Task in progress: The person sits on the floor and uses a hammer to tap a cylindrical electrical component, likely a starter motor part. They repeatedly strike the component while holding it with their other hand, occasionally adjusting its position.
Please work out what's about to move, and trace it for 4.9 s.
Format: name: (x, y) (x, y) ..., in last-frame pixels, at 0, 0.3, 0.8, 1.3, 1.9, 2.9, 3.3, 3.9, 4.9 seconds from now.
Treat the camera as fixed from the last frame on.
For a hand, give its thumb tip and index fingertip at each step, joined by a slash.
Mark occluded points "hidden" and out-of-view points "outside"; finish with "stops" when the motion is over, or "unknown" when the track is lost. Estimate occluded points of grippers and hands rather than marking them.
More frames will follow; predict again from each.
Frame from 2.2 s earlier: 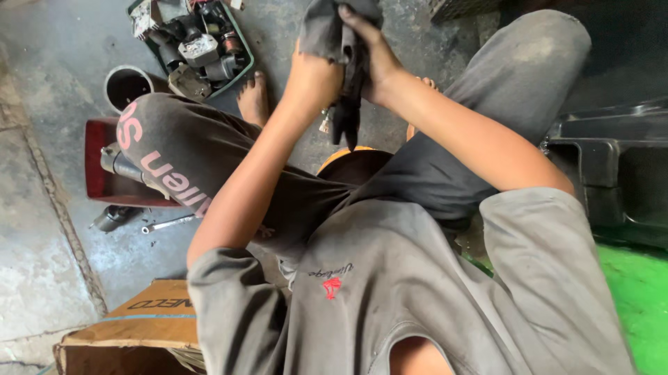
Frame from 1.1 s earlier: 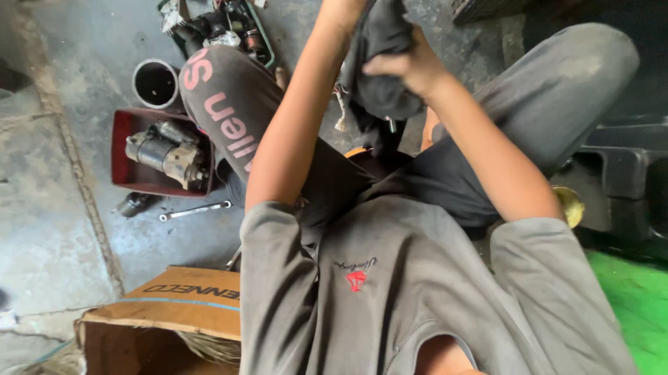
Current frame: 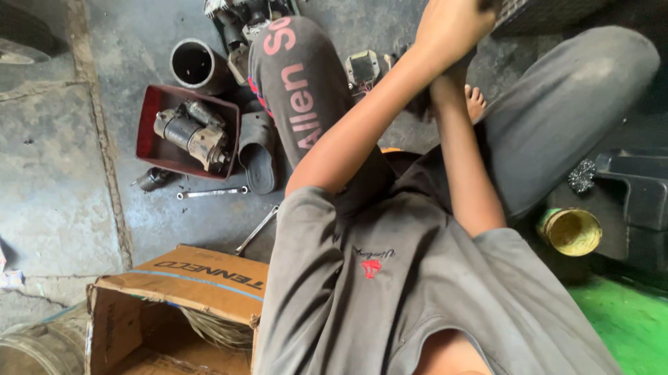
dark grey rag: (433, 81) (439, 89) (506, 68) (510, 64) (501, 76) (463, 101) (548, 75) (457, 45) (460, 52)
cylindrical metal motor armature: hidden hidden (500, 80) (483, 80) (462, 80) (409, 98) (417, 119) (423, 133) (403, 106)
left hand: (496, 0)/(485, 1) (505, 8)/outside (440, 78)/(436, 82) (436, 91)/(443, 66) (460, 109)/(445, 53) (410, 120)/(399, 83) (409, 169)/(405, 133) (408, 184)/(410, 143) (397, 162)/(395, 117)
right hand: (423, 46)/(439, 19) (435, 83)/(440, 55) (530, 59)/(513, 41) (542, 51)/(526, 29) (507, 51)/(490, 43) (480, 110)/(478, 81) (550, 79)/(590, 29) (520, 40)/(520, 2) (446, 96)/(496, 17)

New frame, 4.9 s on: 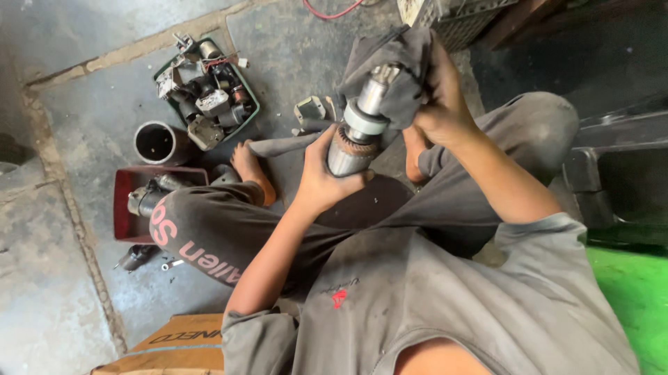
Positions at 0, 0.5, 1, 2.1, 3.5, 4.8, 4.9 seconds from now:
dark grey rag: (395, 73) (447, 92) (433, 97) (366, 155) (378, 150) (401, 82) (458, 71)
cylindrical metal motor armature: (361, 127) (401, 155) (404, 162) (362, 196) (379, 198) (383, 143) (406, 147)
left hand: (368, 176)/(357, 137) (414, 195)/(412, 155) (410, 198)/(410, 177) (379, 204)/(375, 194) (397, 200)/(392, 199) (399, 144)/(391, 140) (404, 139)/(421, 143)
right hand: (395, 111)/(415, 40) (431, 80)/(403, 82) (411, 108)/(412, 81) (350, 140)/(353, 125) (369, 133)/(373, 130) (408, 71)/(400, 60) (446, 59)/(439, 56)

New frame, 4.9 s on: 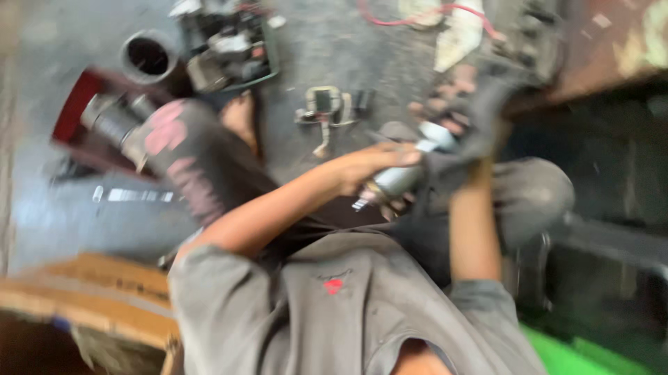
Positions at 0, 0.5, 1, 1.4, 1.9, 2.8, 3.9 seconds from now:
dark grey rag: (478, 120) (484, 76) (489, 59) (457, 78) (463, 96) (417, 102) (363, 141)
cylindrical metal motor armature: (407, 169) (466, 40) (457, 76) (463, 123) (474, 144) (392, 161) (301, 162)
left hand: (412, 160)/(419, 170) (480, 69)/(459, 64) (457, 104)/(439, 92) (442, 102)/(470, 127) (480, 132)/(482, 147) (407, 155)/(400, 163) (312, 146)/(308, 162)
right hand: (472, 105)/(468, 99) (484, 53)/(451, 39) (492, 69)/(461, 57) (517, 62)/(493, 56) (512, 75)/(505, 82) (419, 77)/(413, 84) (377, 104)/(381, 107)

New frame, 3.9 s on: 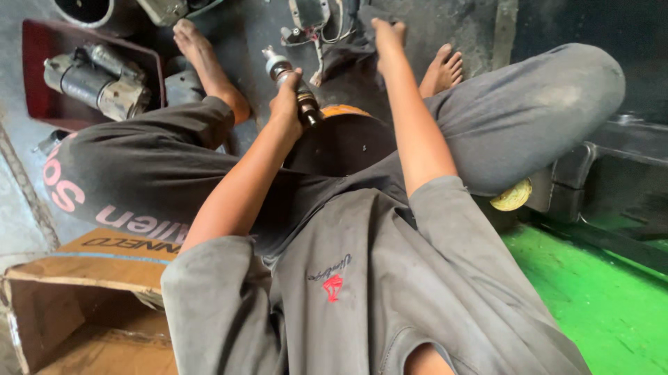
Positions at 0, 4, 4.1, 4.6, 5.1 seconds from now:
dark grey rag: (360, 50) outside stops
cylindrical metal motor armature: (292, 89) (463, 44) stops
small metal plate with red wires: hidden outside outside outside (329, 30)
left hand: (298, 69)/(300, 88) outside outside outside outside
right hand: outside/(376, 1) outside outside outside (283, 8)/outside

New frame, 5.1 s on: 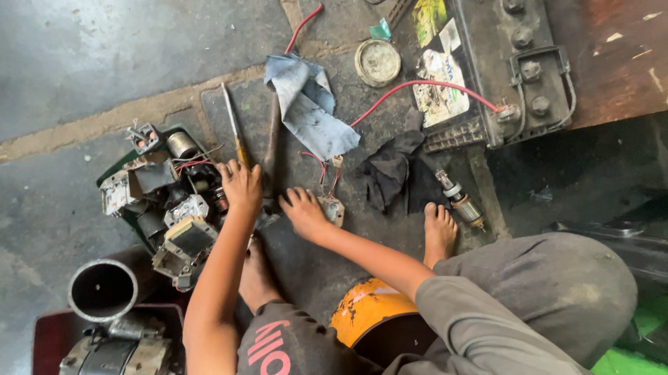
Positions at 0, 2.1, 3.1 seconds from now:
yellow-handled screwdriver: (235, 130) (366, 307) (304, 286)
left hand: (255, 173)/(253, 170) (368, 300)/(351, 298) (306, 276)/(286, 270)
right hand: (290, 213)/(276, 191) (446, 202)/(456, 181) (432, 208)/(417, 194)

